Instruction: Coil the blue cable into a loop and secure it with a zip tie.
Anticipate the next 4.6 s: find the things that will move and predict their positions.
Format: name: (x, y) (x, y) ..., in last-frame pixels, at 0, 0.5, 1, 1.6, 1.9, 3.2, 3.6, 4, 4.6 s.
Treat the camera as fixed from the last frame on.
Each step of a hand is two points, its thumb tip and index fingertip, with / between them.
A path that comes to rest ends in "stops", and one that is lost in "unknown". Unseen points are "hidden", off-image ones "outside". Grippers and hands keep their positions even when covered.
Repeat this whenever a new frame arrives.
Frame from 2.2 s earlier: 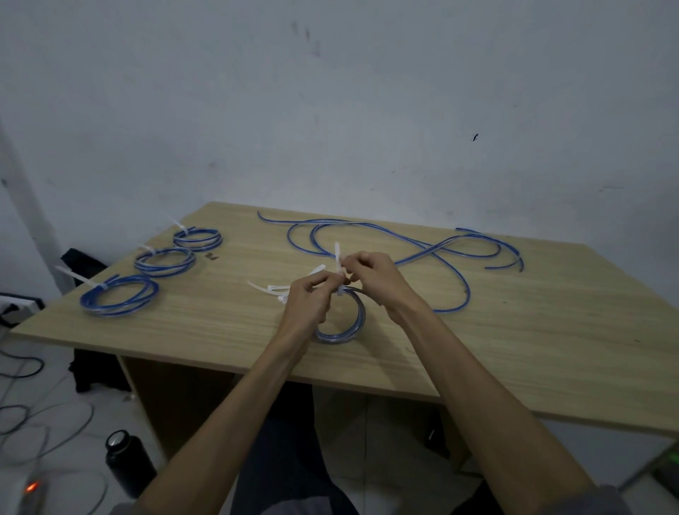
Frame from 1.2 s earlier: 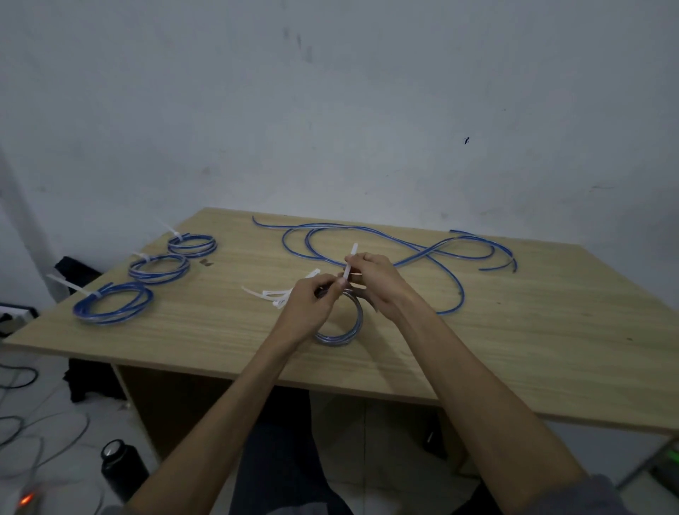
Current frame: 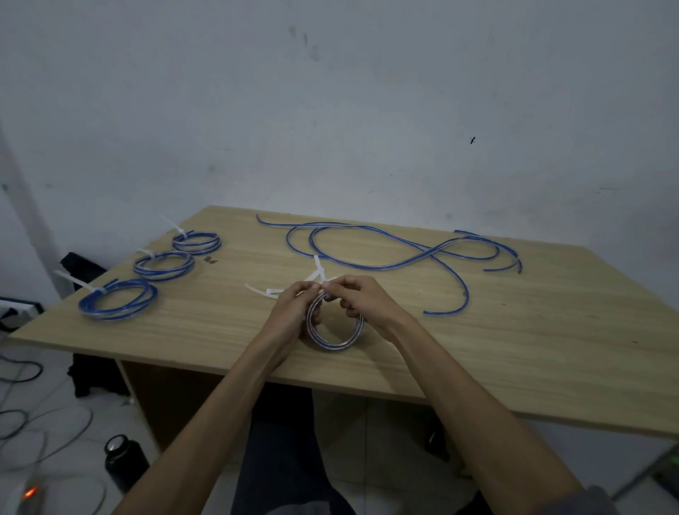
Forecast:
blue cable: (334, 322) (291, 306) (205, 297) (197, 302) stops
white zip tie: (320, 272) (279, 257) (171, 259) (162, 272) hidden (161, 278) stops
blue cable: (384, 267) (384, 267) (384, 267) (384, 267) (384, 267) (403, 205) (408, 190) (426, 151) (393, 78)
left hand: (316, 285)/(324, 289) (278, 264)/(290, 276) (184, 267)/(190, 276) (180, 286)/(171, 292) (193, 278)/(178, 274) (356, 243)/(357, 239) (355, 229)/(354, 227) (351, 205)/(351, 224) (295, 99)/(304, 107)
right hand: (325, 282)/(322, 289) (287, 263)/(289, 269) (217, 273)/(214, 279) (209, 281)/(209, 287) (209, 271)/(215, 271) (375, 245)/(375, 242) (384, 230)/(387, 228) (434, 175)/(434, 180) (415, 186)/(413, 198)

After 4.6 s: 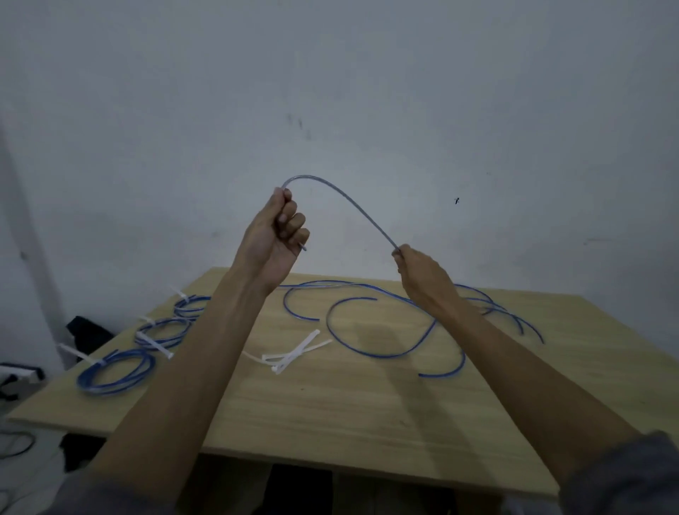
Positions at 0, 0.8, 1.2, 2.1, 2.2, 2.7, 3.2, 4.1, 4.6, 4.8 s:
blue cable: (350, 199) (342, 311) (335, 327) (374, 306) (367, 311) (328, 271) (335, 296) (342, 329) (338, 325) (344, 337)
left hand: (283, 190)/(290, 198) (322, 260)/(335, 272) (339, 299)/(344, 312) (352, 300)/(349, 329) (348, 286)/(345, 313) (284, 249)/(289, 263) (297, 254)/(314, 261) (329, 283)/(340, 302) (330, 286)/(336, 296) (340, 296)/(343, 307)
right hand: (400, 253)/(399, 263) (369, 336)/(360, 316) (383, 353)/(372, 342) (410, 282)/(406, 289) (404, 279)/(404, 288) (393, 293)/(386, 293) (375, 328)/(371, 323) (348, 334)/(360, 359) (358, 338)/(356, 341) (370, 305)/(372, 265)

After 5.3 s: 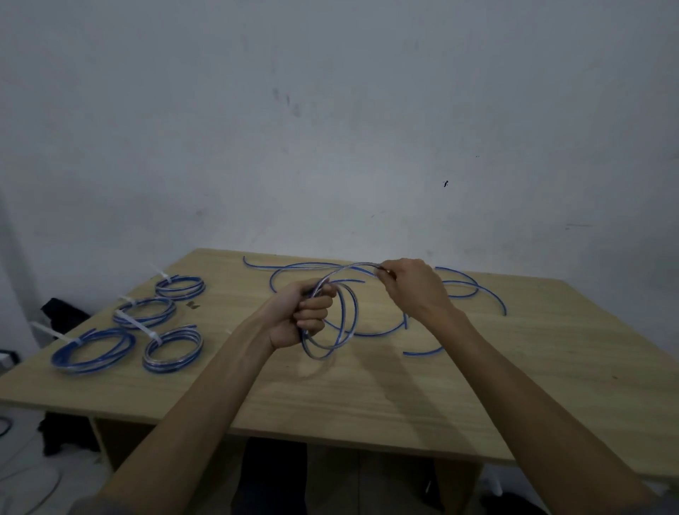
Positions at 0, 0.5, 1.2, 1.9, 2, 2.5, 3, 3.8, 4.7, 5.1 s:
blue cable: (331, 314) (332, 314) (339, 308) (335, 319) (334, 319) (319, 301) (311, 292) (296, 289) (306, 288) (311, 301)
left hand: (331, 282)/(327, 292) (333, 281)/(328, 293) (328, 288)/(326, 301) (327, 287)/(316, 300) (325, 286)/(315, 300) (309, 272)/(297, 286) (297, 261)/(289, 274) (274, 254)/(287, 268) (289, 257)/(312, 270) (312, 266)/(313, 286)
right hand: (379, 266)/(380, 277) (341, 274)/(340, 277) (359, 271)/(354, 271) (365, 246)/(366, 262) (348, 259)/(357, 268) (353, 272)/(349, 289) (350, 293)/(345, 294) (322, 299)/(306, 309) (320, 298)/(314, 324) (329, 311)/(328, 323)

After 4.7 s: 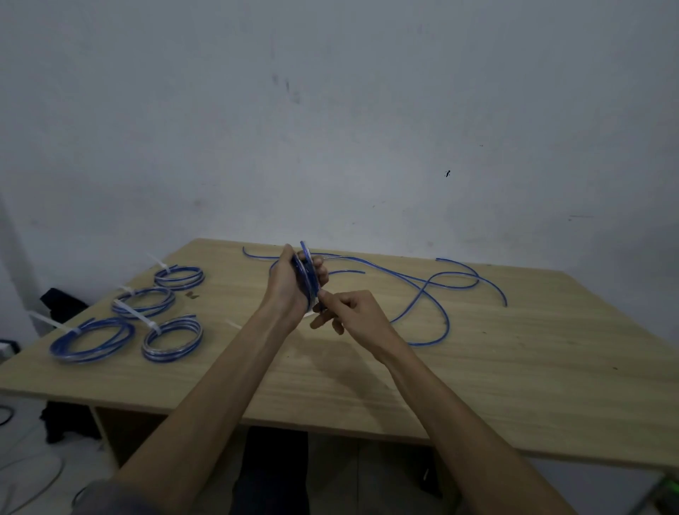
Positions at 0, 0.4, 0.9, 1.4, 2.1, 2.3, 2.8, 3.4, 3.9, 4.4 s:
blue cable: (307, 278) (312, 291) (328, 316) (326, 308) (308, 318) (291, 319) (237, 315) (200, 303) (203, 291) (315, 310)
white zip tie: hidden hidden hidden hidden hidden hidden hidden (258, 327) (261, 307) (346, 298)
left hand: (289, 247)/(312, 260) (312, 255)/(313, 275) (332, 276)/(321, 292) (312, 264)/(320, 291) (302, 277)/(297, 302) (285, 276)/(278, 304) (234, 276)/(224, 293) (192, 272)/(175, 290) (188, 262)/(178, 284) (296, 287)/(293, 309)
right hand: (321, 288)/(315, 314) (330, 300)/(329, 313) (326, 274)/(324, 289) (335, 270)/(330, 284) (311, 286)/(307, 286) (294, 292)/(294, 284) (244, 284)/(256, 285) (250, 326)/(264, 329) (249, 304)/(254, 311) (360, 309)/(352, 304)

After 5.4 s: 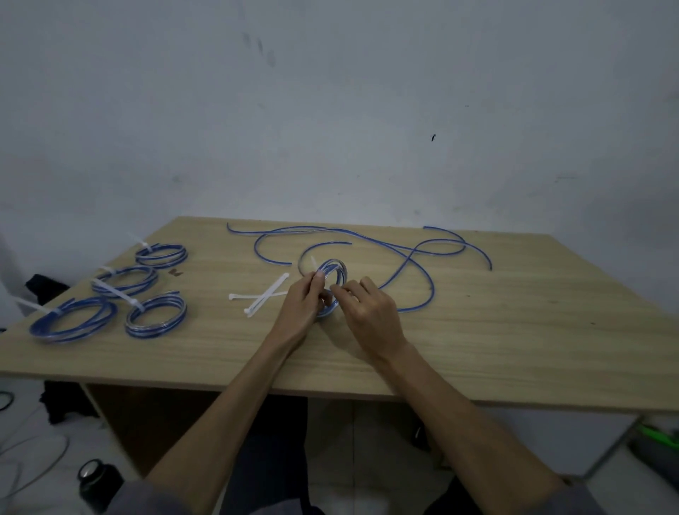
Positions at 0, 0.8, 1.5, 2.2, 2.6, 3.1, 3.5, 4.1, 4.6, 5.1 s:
blue cable: (329, 289) (329, 293) (329, 294) (325, 296) (326, 299) (326, 299) (317, 305) (330, 314) stops
white zip tie: (320, 276) (329, 268) (338, 265) (335, 260) (332, 263) (330, 270) (321, 271) (319, 276) (306, 282) (309, 282)
left hand: (325, 271)/(329, 295) (321, 261)/(338, 277) (326, 263)/(335, 268) (323, 266)/(332, 267) (323, 269)/(331, 263) (324, 265)/(327, 254) (310, 264)/(317, 261) (316, 280)/(320, 275) (309, 277)/(315, 279) (304, 275)/(309, 278)
right hand: (343, 293)/(336, 284) (348, 290)/(339, 280) (335, 282)/(352, 251) (333, 273)/(341, 247) (336, 275)/(340, 251) (333, 278)/(332, 261) (318, 268)/(315, 265) (320, 278)/(323, 287) (311, 279)/(316, 284) (312, 282)/(316, 292)

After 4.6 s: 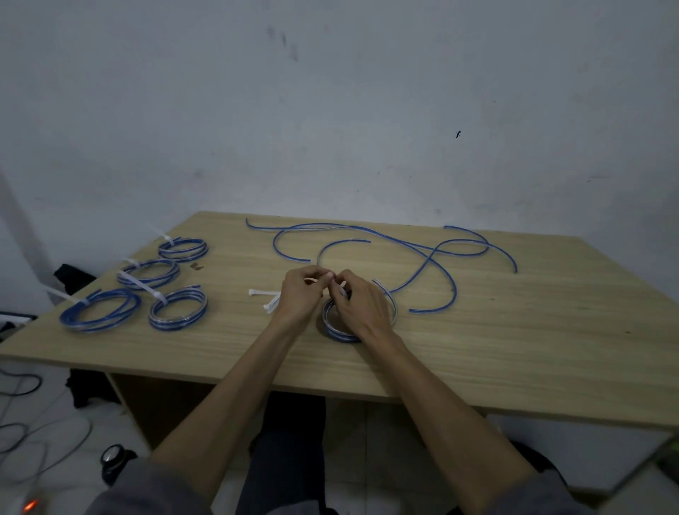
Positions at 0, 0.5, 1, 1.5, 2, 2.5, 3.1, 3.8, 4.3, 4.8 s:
white zip tie: (327, 280) (330, 281) (330, 271) (330, 277) (331, 280) (327, 276) (323, 272) (334, 278) (338, 273) (344, 273)
left hand: (330, 275)/(336, 277) (324, 273)/(329, 276) (324, 266)/(329, 279) (327, 287)/(341, 290) (334, 284)/(341, 297) (332, 278)/(336, 297) (333, 278)/(337, 295) (338, 278)/(342, 294) (341, 281)/(348, 297) (347, 281)/(351, 300)
right hand: (332, 277)/(337, 283) (333, 280)/(336, 290) (335, 283)/(338, 293) (343, 282)/(331, 289) (341, 288)/(335, 284) (407, 307)/(420, 307) (368, 269)/(361, 270) (365, 281)/(360, 280) (360, 285)/(352, 278) (360, 283)/(359, 292)

